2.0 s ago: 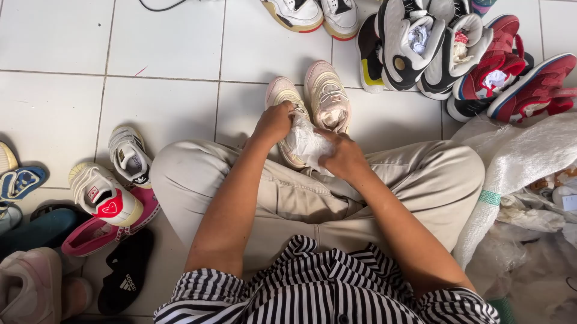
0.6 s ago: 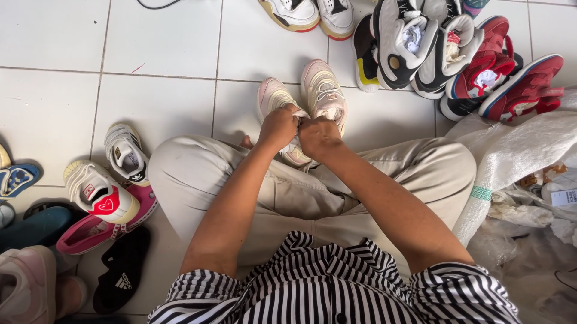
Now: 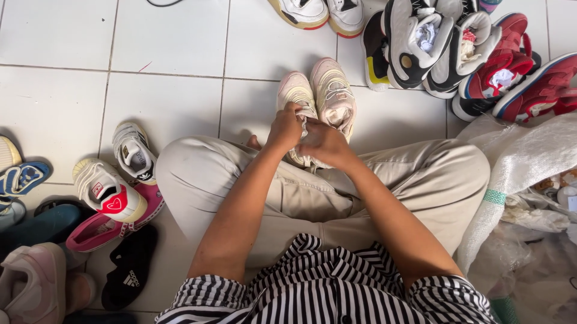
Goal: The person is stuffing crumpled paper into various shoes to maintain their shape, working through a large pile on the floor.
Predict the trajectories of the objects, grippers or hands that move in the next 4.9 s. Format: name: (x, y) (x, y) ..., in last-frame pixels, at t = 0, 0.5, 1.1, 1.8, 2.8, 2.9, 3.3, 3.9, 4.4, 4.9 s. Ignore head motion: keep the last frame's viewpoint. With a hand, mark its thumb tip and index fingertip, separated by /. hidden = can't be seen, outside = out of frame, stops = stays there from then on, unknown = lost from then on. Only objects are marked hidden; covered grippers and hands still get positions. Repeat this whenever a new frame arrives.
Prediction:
pale pink and cream sneaker: (298, 108) (292, 114) (286, 113) (296, 112) (294, 110) (294, 108) (292, 107) (293, 110) (296, 108) (312, 112)
white tissue paper: (303, 131) (307, 141) (304, 119) (312, 142) (304, 134) (303, 136) hidden hidden hidden hidden
left hand: (297, 116)/(299, 109) (297, 119)/(292, 114) (298, 120)/(298, 115) (301, 121)/(298, 112) (300, 132)/(293, 109) (301, 128)/(288, 106) (292, 130)/(288, 109) (292, 132)/(288, 108) (293, 125)/(291, 100) (308, 126)/(319, 103)
right hand: (292, 149)/(303, 129) (297, 145)/(316, 125) (314, 123)/(315, 124) (316, 145)/(323, 130) (309, 129)/(312, 111) (307, 135)/(310, 110) (307, 125)/(314, 106) (306, 138)/(316, 113) (306, 137)/(317, 113) (477, 165)/(483, 151)

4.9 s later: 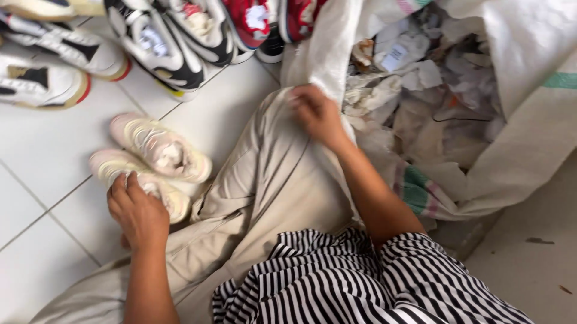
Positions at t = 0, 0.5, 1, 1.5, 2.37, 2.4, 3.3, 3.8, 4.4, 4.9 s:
pale pink and cream sneaker: (137, 183) (146, 178) (145, 177) (145, 178) (139, 188) (139, 189) (124, 192) (140, 188) (136, 190) (132, 189)
crumpled bluish-white paper: hidden hidden hidden hidden (337, 88) (314, 98) (156, 195) (163, 198) (152, 202) (155, 203)
crumpled white paper wad: (370, 97) (370, 97) (408, 94) (391, 102) stops
left hand: (149, 194)/(131, 173) (163, 184)/(168, 173) (164, 184)/(169, 175) (169, 182)/(172, 179) (151, 201)/(123, 186) (149, 203)/(120, 188) (139, 205)/(133, 194) (170, 209)/(141, 208) (160, 213)/(138, 214) (161, 211)/(142, 210)
right hand: (298, 106)/(290, 93) (369, 118)/(393, 77) (414, 116)/(420, 84) (325, 113)/(329, 93) (335, 84)/(339, 78) (315, 89)/(318, 83) (160, 194)/(168, 184) (181, 196)/(185, 190) (169, 181)/(165, 181) (189, 200)/(171, 196)

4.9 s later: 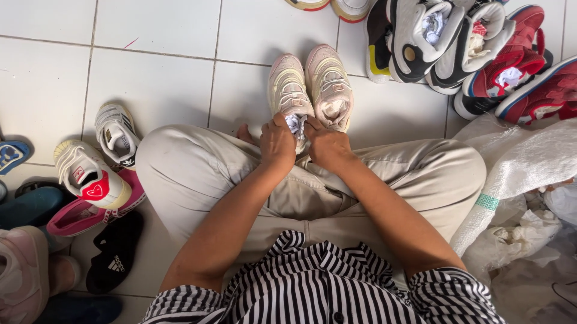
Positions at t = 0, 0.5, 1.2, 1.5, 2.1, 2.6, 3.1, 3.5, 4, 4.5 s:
pale pink and cream sneaker: (289, 99) (291, 99) (289, 100) (286, 101) (286, 102) (285, 102) (284, 102) (288, 104) (292, 98) (297, 89)
crumpled bluish-white paper: (294, 123) (299, 123) (300, 125) (301, 126) (301, 126) (305, 131) (298, 123) (301, 126) (302, 118) (301, 112)
left hand: (287, 132)/(279, 119) (290, 131)/(289, 116) (292, 131)/(292, 127) (293, 131)/(290, 130) (290, 133)/(288, 132) (291, 135)/(292, 134) (296, 127)/(283, 117) (291, 122)/(269, 110) (297, 109)/(273, 101) (310, 119)/(282, 106)
right hand: (315, 145)/(305, 129) (308, 145)/(303, 126) (301, 141)/(305, 129) (299, 138)/(306, 128) (319, 125)/(310, 118) (307, 153)/(306, 131) (350, 112)/(347, 99) (329, 121)/(345, 113) (334, 107)/(358, 98) (325, 116)/(352, 108)

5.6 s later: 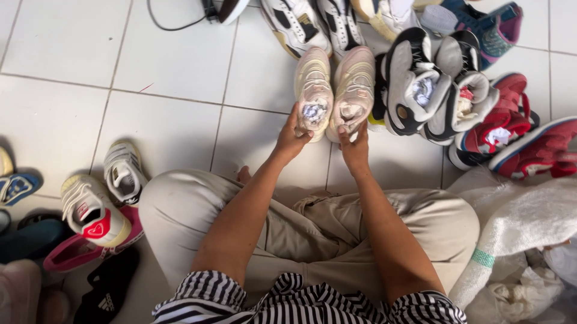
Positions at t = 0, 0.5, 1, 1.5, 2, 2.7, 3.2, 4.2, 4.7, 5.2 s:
white sneaker with red heart: (93, 211) (93, 211) (93, 211) (90, 201) (95, 201) (101, 199) stops
blue and white velcro sneaker: hidden outside outside outside outside (52, 233) (67, 236) (76, 236) (77, 235) (72, 235)
white lace-up sneaker: hidden hidden hidden hidden hidden hidden hidden (30, 199) (39, 190) (39, 190)
left hand: (315, 133)/(298, 102) (326, 159)/(332, 145) (74, 245)/(59, 233) outside outside (82, 254)/(55, 264) outside outside outside outside
right hand: (340, 125)/(366, 114) (317, 143)/(343, 125) (152, 187)/(132, 183) (105, 236)/(87, 221) (117, 239)/(103, 228) (89, 256)/(52, 249) (92, 268)/(75, 247) (102, 266)/(93, 244) (110, 263)/(96, 243) (105, 265)/(96, 242)

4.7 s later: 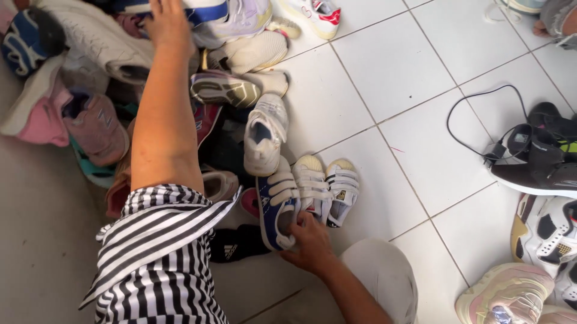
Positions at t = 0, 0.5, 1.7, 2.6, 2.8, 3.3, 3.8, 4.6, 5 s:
blue and white velcro sneaker: (279, 205) (277, 202) outside (451, 293) (428, 301) (486, 309) (447, 276) (417, 270) (430, 273)
blue and white velcro sneaker: (191, 9) (193, 22) (394, 236) (487, 306) (499, 318) outside (462, 301) (454, 309) (460, 316)
left hand: (190, 31)/outside (185, 26)/outside (414, 254)/(401, 217) outside/(505, 303) outside/(521, 314) outside (444, 296)/(456, 266) (411, 284)/(420, 259) outside/(476, 320)
right hand: (282, 254)/(290, 231) (279, 252)/(288, 230) outside (422, 317)/(436, 315) (409, 314)/(423, 305) outside outside/(483, 322) outside outside/(459, 323)

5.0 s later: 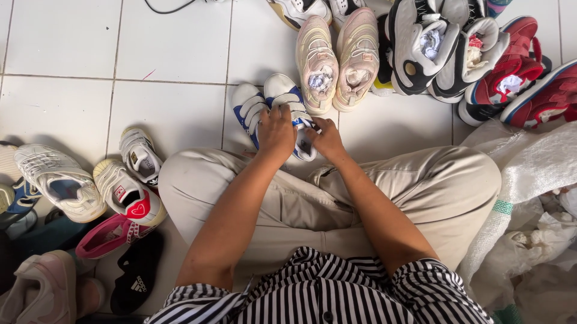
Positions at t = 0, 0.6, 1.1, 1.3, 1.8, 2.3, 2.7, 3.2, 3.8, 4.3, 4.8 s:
blue and white velcro sneaker: (291, 115) (292, 116) (296, 125) (295, 127) (295, 129) (295, 128) (297, 130) (300, 129) (307, 136) (290, 132) (293, 132)
crumpled white paper wad: (541, 238) (541, 238) (541, 238) (541, 238) (541, 238) (541, 238) (541, 238) (541, 238) (546, 229) outside (300, 158)
left hand: (293, 130)/(284, 107) (305, 130)/(298, 112) (302, 133)/(295, 126) (302, 127)/(296, 128) (269, 113)/(267, 116) (300, 145)/(294, 128) (292, 126)/(290, 124) (301, 143)/(298, 129) (304, 135)/(306, 122) (289, 132)/(282, 126) (296, 135)/(290, 130)
right hand: (308, 128)/(311, 117) (310, 116)/(313, 124) (305, 122)/(305, 126) (307, 117)/(304, 125) (311, 137)/(310, 120) (308, 139)/(310, 125) (314, 135)/(311, 121) (329, 152)/(328, 143) (524, 227)/(558, 247) (561, 235)/outside (317, 163)/(313, 151)

